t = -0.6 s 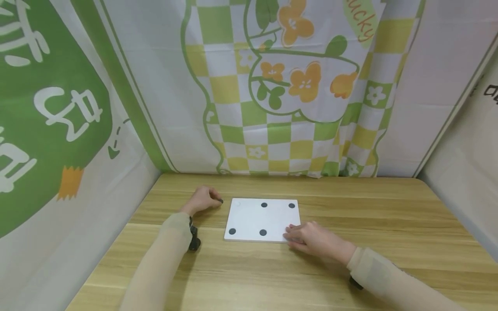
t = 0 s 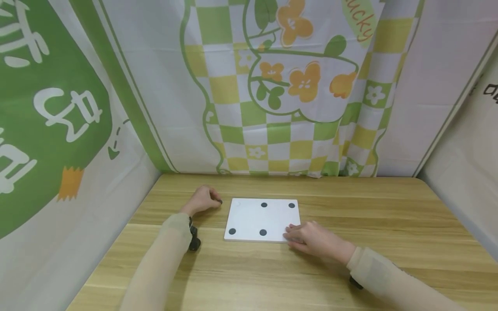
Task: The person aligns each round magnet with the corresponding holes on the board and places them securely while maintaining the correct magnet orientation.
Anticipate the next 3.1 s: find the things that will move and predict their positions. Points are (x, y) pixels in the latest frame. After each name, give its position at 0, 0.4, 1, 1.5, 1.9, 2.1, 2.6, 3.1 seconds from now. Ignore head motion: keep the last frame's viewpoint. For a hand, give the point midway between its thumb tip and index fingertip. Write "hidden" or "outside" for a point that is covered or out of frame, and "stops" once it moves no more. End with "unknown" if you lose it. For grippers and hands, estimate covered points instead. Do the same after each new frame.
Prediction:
small round black magnet: (220, 201) (220, 201) (226, 199) (232, 200) (235, 199) (237, 200) stops
left hand: (215, 201) (215, 201) (220, 199) (225, 200) (230, 199) stops

